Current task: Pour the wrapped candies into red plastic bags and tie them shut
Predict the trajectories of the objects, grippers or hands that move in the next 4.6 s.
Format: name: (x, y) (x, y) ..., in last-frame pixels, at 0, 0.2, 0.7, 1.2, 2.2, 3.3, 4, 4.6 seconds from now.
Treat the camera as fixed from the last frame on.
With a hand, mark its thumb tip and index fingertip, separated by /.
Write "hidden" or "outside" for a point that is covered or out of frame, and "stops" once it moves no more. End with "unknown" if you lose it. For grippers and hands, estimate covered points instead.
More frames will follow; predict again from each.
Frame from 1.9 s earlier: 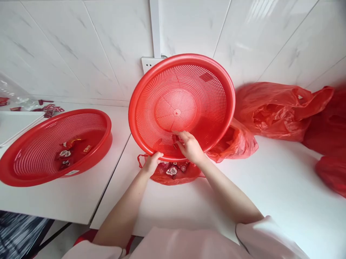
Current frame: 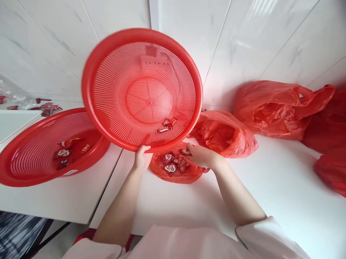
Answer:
red plastic colander basket: (143, 92) (118, 79) (151, 97) (168, 105) (136, 96) (162, 99) (159, 99) (167, 101)
red and white wrapped candy: (163, 129) (163, 129) (163, 129) (166, 148) hidden hidden hidden hidden
dark red wrapped candy: (167, 122) (167, 122) (167, 122) (167, 122) (167, 122) (175, 144) hidden hidden
red and gold wrapped candy: (174, 121) (174, 121) (174, 121) (174, 121) (174, 121) (174, 121) (174, 121) (180, 149)
left hand: (151, 145)/(156, 136) (147, 143)/(151, 131) (157, 148)/(159, 142) (163, 151)/(166, 146) (147, 144)/(149, 142) (155, 148)/(160, 144) (154, 148)/(159, 148) (158, 149)/(161, 145)
right hand: (186, 156)/(188, 154) (186, 155)/(186, 152) (184, 141)/(183, 143) (170, 152)/(165, 145) (175, 151)/(174, 150) (175, 151)/(170, 139) (187, 145)/(182, 144) (179, 152)/(173, 154)

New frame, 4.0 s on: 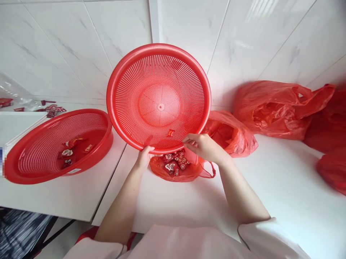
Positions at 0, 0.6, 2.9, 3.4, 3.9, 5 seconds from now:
red plastic colander basket: (159, 99) (166, 102) outside (19, 169) stops
red plastic colander basket: (60, 145) (60, 145) hidden (137, 119) stops
red plastic bag: (177, 166) (177, 166) (177, 166) (177, 166) (172, 165) (183, 186)
red and gold wrapped candy: (171, 133) (180, 148) hidden hidden hidden hidden
right hand: (187, 145)/(181, 144) (179, 151)/(173, 153) (80, 195)/(90, 170) (77, 178)/(93, 146) (168, 166)/(166, 160) (189, 149)/(179, 140)

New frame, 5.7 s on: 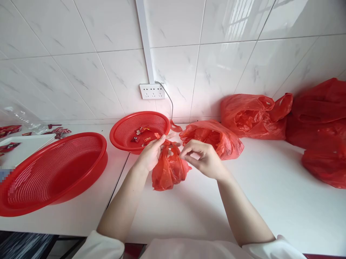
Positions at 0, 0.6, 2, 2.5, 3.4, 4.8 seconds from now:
red plastic bag: (170, 168) (167, 174) (180, 173) (264, 188) (298, 168) (298, 168)
left hand: (165, 135)/(175, 135) (170, 155)/(177, 163) (166, 170)/(172, 166) (167, 166)/(169, 167) (170, 169)/(174, 167) (166, 152)/(169, 153)
right hand: (184, 155)/(182, 157) (176, 145)/(169, 144) (182, 172)/(178, 159) (271, 178)/(268, 173) (213, 149)/(213, 146) (188, 158)/(185, 157)

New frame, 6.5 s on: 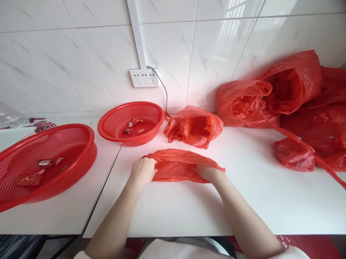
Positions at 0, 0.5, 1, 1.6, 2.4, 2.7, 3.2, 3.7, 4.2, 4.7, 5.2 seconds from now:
red plastic colander basket: (131, 122) (131, 122) (131, 122) (131, 122) (141, 117) (147, 110) (158, 103) (159, 110) (154, 107) (150, 106) (149, 106)
red plastic bag: (178, 166) (178, 172) (176, 172) (170, 163) stops
large red snack packet: hidden hidden hidden hidden hidden hidden (171, 133) (174, 126) (172, 129) (173, 136) (166, 161)
left hand: (156, 168)/(158, 167) (166, 175)/(169, 165) unknown

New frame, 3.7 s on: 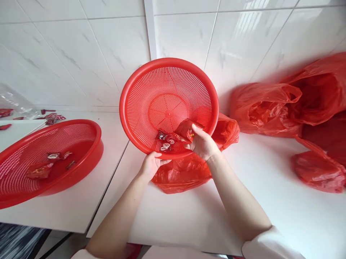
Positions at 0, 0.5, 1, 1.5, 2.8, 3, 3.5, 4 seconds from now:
red plastic colander basket: (169, 109) (163, 106) (160, 105) (158, 105) (158, 102) (166, 103) (174, 106) (163, 104)
large red snack packet: (187, 131) (184, 134) (185, 142) (176, 169) stops
red candy with white label: (165, 146) (165, 146) (165, 146) (165, 146) (189, 163) stops
red candy with round label: hidden hidden (164, 138) (164, 138) (164, 138) (164, 138) (172, 144) (171, 160)
right hand: (189, 128)/(182, 125) (183, 137)/(181, 131) (184, 137)/(177, 136) (180, 157)/(174, 152) (193, 157)/(185, 160) (182, 147)/(176, 143) (172, 161)/(169, 147) (173, 161)/(168, 158)

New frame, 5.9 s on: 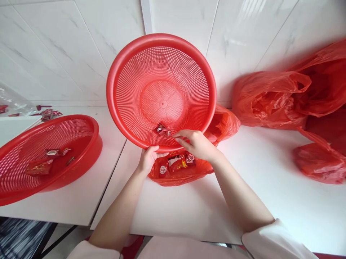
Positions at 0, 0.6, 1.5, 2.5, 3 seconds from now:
red plastic colander basket: (162, 94) (172, 99) (187, 96) (153, 96) (191, 71)
small red wrapped candy: (168, 133) (181, 144) hidden hidden hidden
dark red wrapped candy: (161, 128) (161, 128) (174, 137) hidden hidden
left hand: (159, 146)/(162, 140) (162, 147)/(166, 144) (168, 151)/(171, 145) (150, 141)/(154, 138) (139, 150)/(132, 134)
right hand: (178, 140)/(171, 138) (180, 148)/(176, 148) (173, 150)/(170, 135) (192, 137)/(184, 126) (218, 121)/(232, 106)

